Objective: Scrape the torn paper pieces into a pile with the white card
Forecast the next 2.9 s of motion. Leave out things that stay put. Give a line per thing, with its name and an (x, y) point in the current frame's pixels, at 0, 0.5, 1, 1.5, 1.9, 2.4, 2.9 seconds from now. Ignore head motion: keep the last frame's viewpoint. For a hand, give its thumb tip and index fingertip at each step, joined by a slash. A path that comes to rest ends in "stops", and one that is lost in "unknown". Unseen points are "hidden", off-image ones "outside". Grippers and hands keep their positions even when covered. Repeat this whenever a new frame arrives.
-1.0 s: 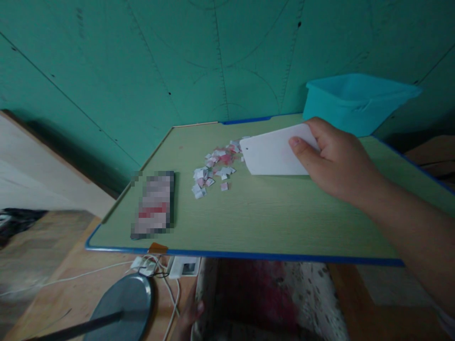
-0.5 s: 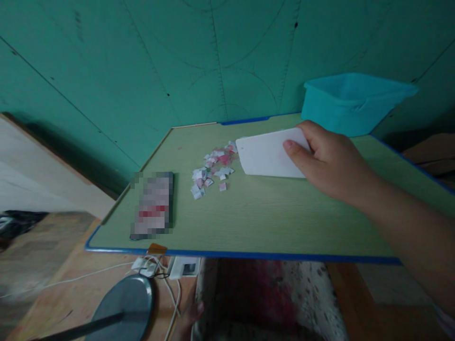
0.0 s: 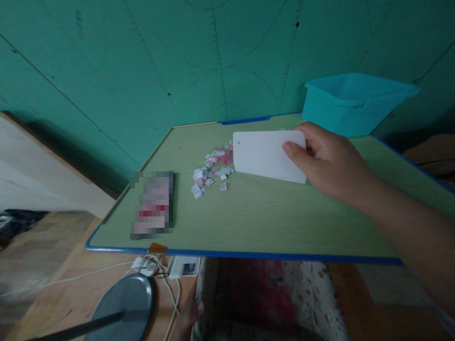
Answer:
white card: (269, 155) (257, 167) (263, 163) (262, 165) (264, 163) (261, 167) (264, 167)
left hand: (200, 297)/(200, 293) (198, 297)/(197, 283) (198, 297)/(199, 285) stops
right hand: (284, 148)/(290, 153) (275, 161)/(275, 163) (280, 156)/(281, 159) (277, 158)/(278, 160) (279, 154)/(281, 158) (276, 158)/(279, 162) (277, 158)/(281, 163)

